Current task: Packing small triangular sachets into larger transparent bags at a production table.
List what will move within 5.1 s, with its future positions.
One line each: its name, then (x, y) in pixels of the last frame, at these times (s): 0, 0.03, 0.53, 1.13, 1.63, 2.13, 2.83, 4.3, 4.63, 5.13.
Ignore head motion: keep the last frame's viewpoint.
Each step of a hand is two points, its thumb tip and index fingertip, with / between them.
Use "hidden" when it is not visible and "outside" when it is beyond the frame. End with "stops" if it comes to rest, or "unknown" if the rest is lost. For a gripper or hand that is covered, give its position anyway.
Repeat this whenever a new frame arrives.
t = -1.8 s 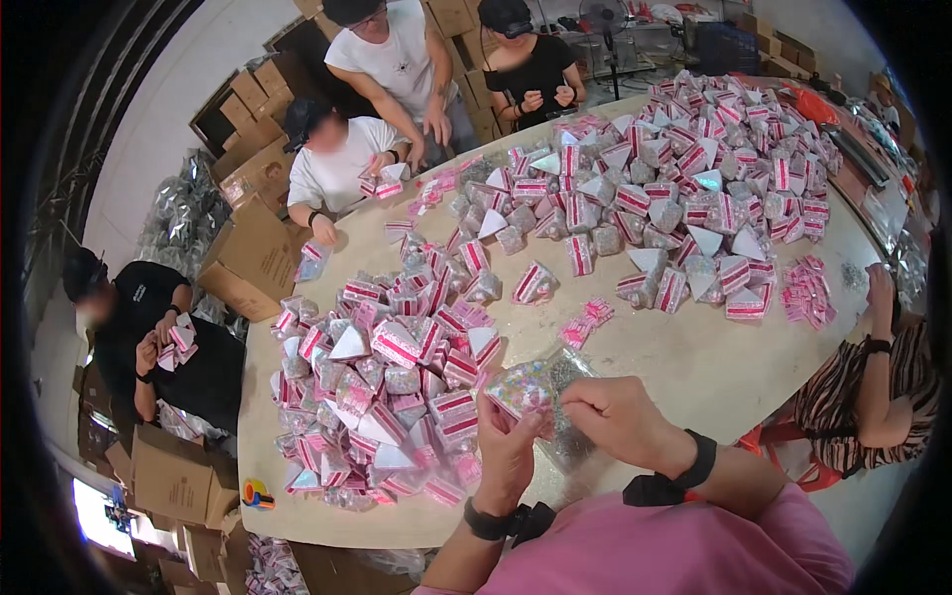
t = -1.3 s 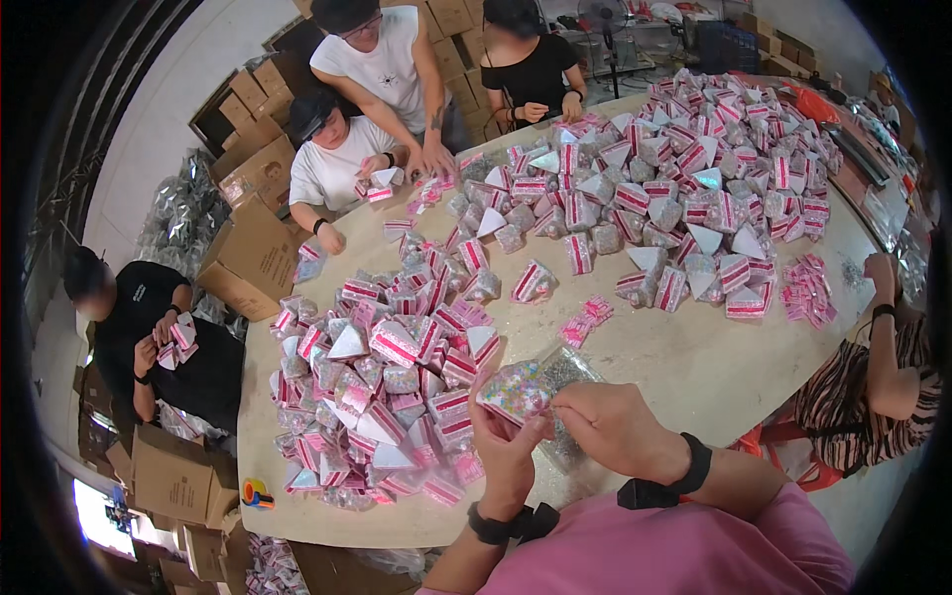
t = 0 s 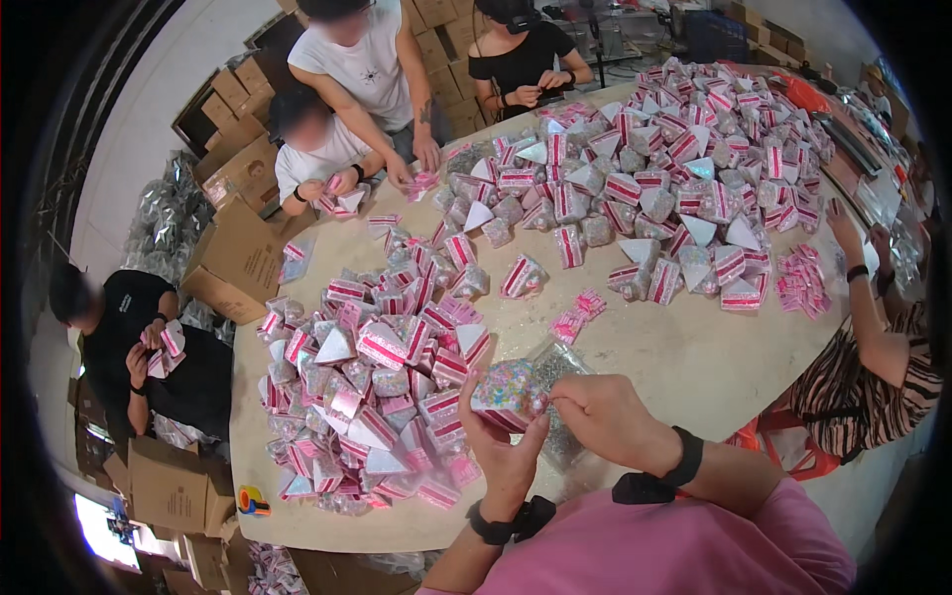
pink-striped triangular sachet: (509, 394) (508, 394) (510, 397) (521, 396) (525, 400) (512, 405) (421, 425) hidden hidden hidden
left hand: (547, 416)/(475, 374) (547, 416)/(475, 374) (545, 418)/(477, 381) (559, 418)/(494, 377) (557, 418)/(498, 375) (544, 413)/(498, 381) (434, 436)/(413, 414) (562, 450)/(563, 438) (549, 443)/(551, 431) (542, 422)/(540, 409)
right hand: (560, 400)/(557, 400) (560, 400)/(557, 400) (562, 400)/(559, 400) (564, 408)/(557, 375) (565, 404)/(563, 392) (567, 411)/(564, 406) (591, 431)/(591, 434) (575, 407)/(571, 408) (567, 407)/(568, 407) (555, 409)/(556, 410)

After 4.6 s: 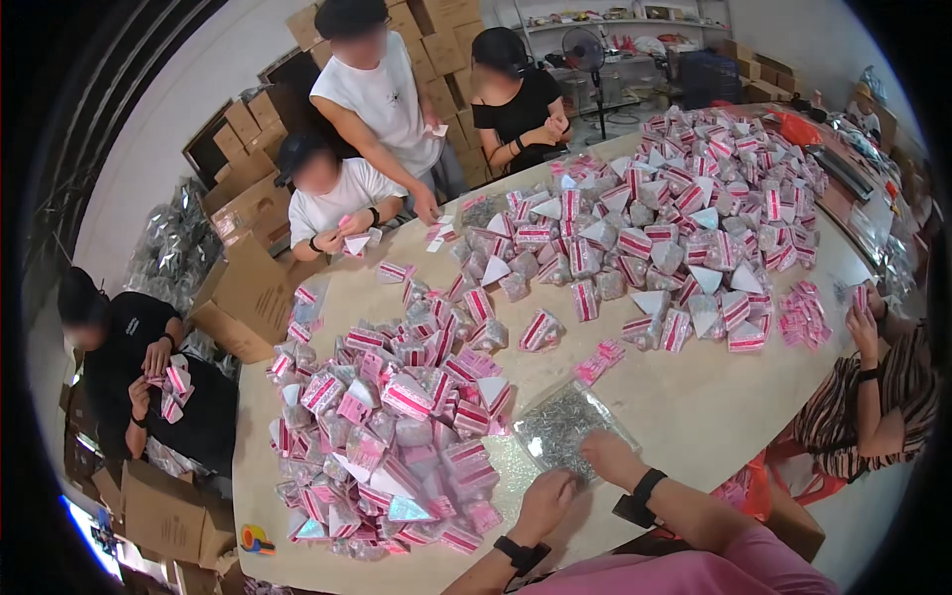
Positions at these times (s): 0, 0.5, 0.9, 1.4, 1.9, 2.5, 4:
small pink tag: hidden hidden hidden hidden (604, 353) (645, 367) (659, 454)
left hand: (570, 488)/(571, 476) (563, 468)/(561, 456) (559, 471)/(561, 479) (636, 416)/(629, 416) (604, 355)/(593, 357) (645, 368)/(642, 381) (641, 460)/(652, 446)
right hand: (585, 453)/(586, 453) (576, 455)/(576, 456) (571, 472)/(573, 475) (668, 456)/(662, 458) (722, 468)/(720, 467) (698, 439)/(696, 439) (681, 438)/(677, 439)

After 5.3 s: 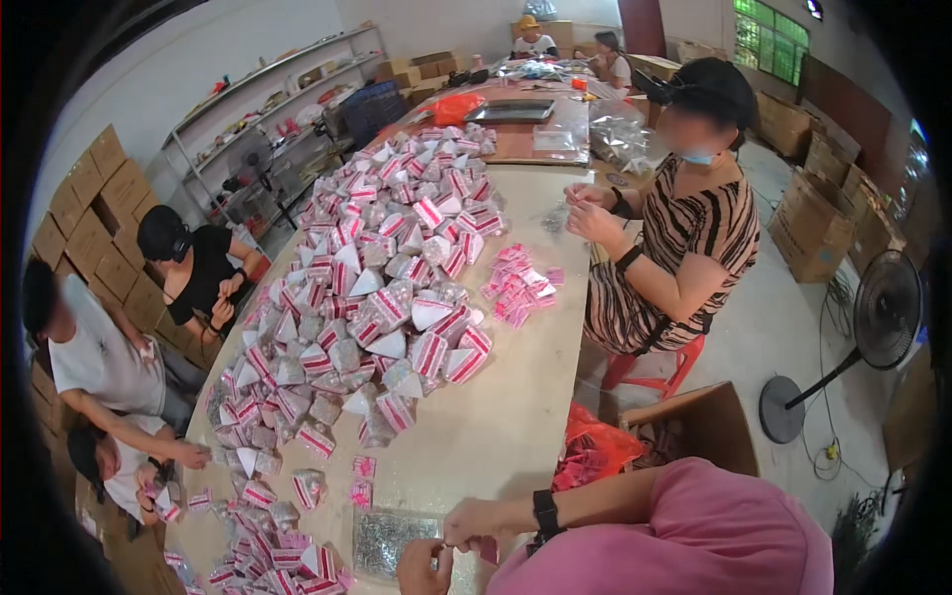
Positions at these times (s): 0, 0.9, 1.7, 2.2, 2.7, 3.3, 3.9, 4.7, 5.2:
pink-striped triangular sachet: (393, 414) (393, 414) (393, 414) (386, 426) (319, 564) outside outside outside outside
left hand: (449, 553)/(443, 543) (450, 525)/(456, 533) (387, 435)/(370, 414) (398, 441)/(362, 435) (319, 579)/(318, 554) outside outside outside outside
right hand: (451, 542)/(456, 545) (471, 524)/(471, 524) (562, 456)/(562, 457) (537, 445)/(535, 448) (395, 542)/(388, 541) outside outside outside outside

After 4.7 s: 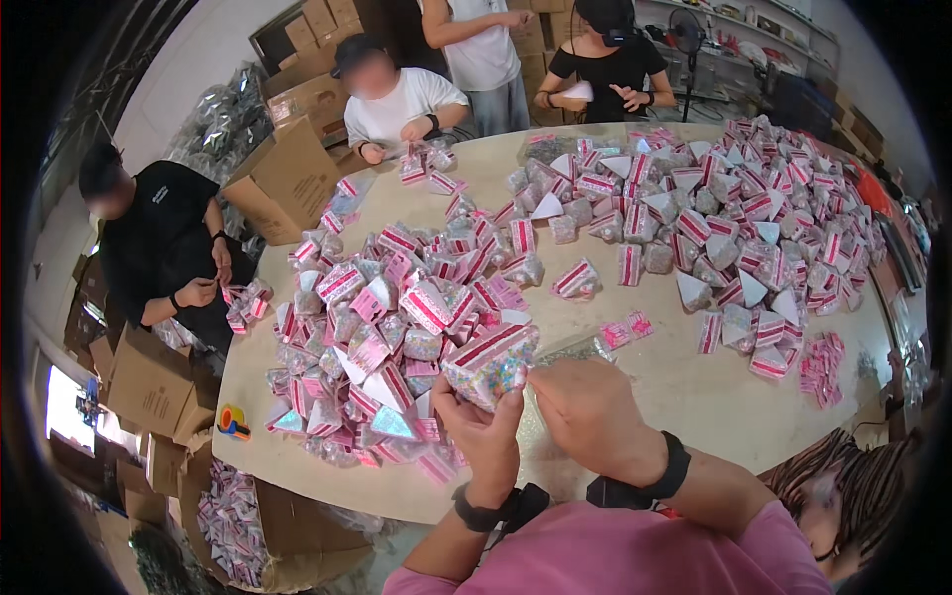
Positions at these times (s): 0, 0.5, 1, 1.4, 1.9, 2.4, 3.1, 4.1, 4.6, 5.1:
pink-striped triangular sachet: (489, 364) (501, 374) (382, 312) hidden hidden hidden hidden hidden hidden hidden
pink-striped triangular sachet: hidden hidden hidden hidden hidden (553, 457) (553, 457) (439, 358) hidden hidden
left hand: (515, 389)/(461, 362) (534, 395)/(472, 366) (391, 326)/(333, 309) (577, 424)/(576, 404) (575, 409)/(576, 405) (557, 382)/(553, 380) (593, 401)/(598, 409) (412, 355)/(418, 344) (596, 379)/(594, 362) (629, 340)/(619, 332)
right hand: (541, 393)/(535, 381) (540, 383)/(547, 370) (602, 423)/(596, 420) (644, 452)/(637, 455) (650, 463)/(644, 464) (649, 467)/(641, 471) (610, 412)/(607, 404) (645, 433)/(640, 433) (659, 448)/(657, 447) (703, 477)/(702, 479)

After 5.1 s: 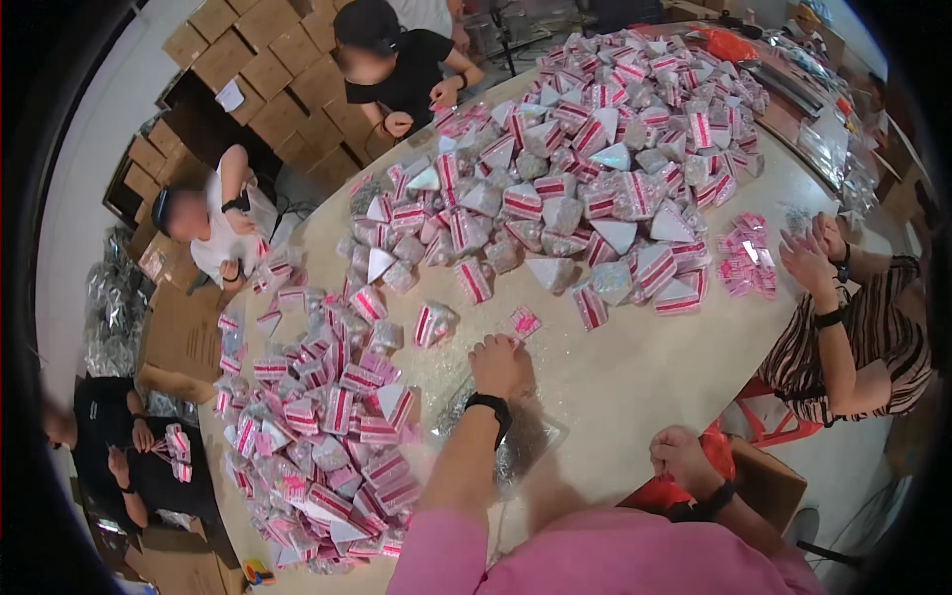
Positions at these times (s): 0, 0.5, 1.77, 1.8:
small pink tag: (510, 342) (522, 371) (525, 407) (526, 405)
left hand: (515, 349)/(503, 345) (517, 358)/(505, 358) (517, 406)/(514, 402) (519, 403)/(516, 399)
right hand: (654, 449)/(654, 452) (631, 448)/(628, 451) (595, 445)/(594, 445) (593, 441)/(593, 441)

